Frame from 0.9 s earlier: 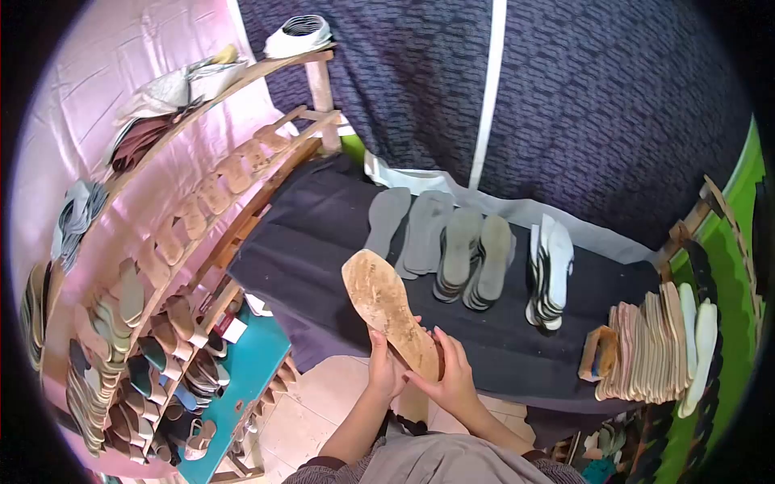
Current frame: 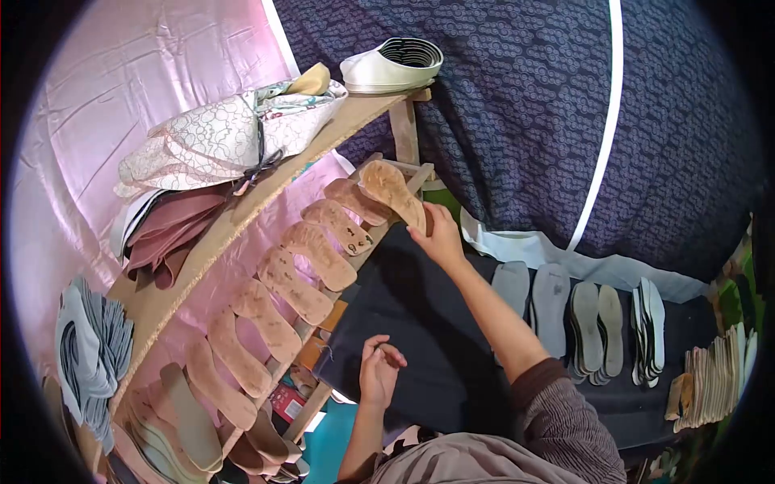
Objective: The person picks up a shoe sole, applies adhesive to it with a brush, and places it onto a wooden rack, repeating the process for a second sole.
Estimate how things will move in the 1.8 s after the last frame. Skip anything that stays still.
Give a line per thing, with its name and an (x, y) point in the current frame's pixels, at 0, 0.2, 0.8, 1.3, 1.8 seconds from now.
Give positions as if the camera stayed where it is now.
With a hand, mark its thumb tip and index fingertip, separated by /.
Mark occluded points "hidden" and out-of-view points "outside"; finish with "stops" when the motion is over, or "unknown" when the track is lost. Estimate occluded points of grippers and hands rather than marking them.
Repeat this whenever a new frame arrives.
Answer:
tan shoe sole: (394, 195) (380, 182) (374, 178) (385, 182) (385, 182)
left hand: (378, 350)/(386, 338) (361, 352)/(370, 341) (360, 339)/(370, 330) (459, 332)/(464, 327) (558, 345)/(546, 316)
right hand: (411, 229)/(427, 203) (392, 206)/(405, 185) (387, 195)/(402, 175) (512, 309)/(516, 298) (610, 384)/(618, 370)

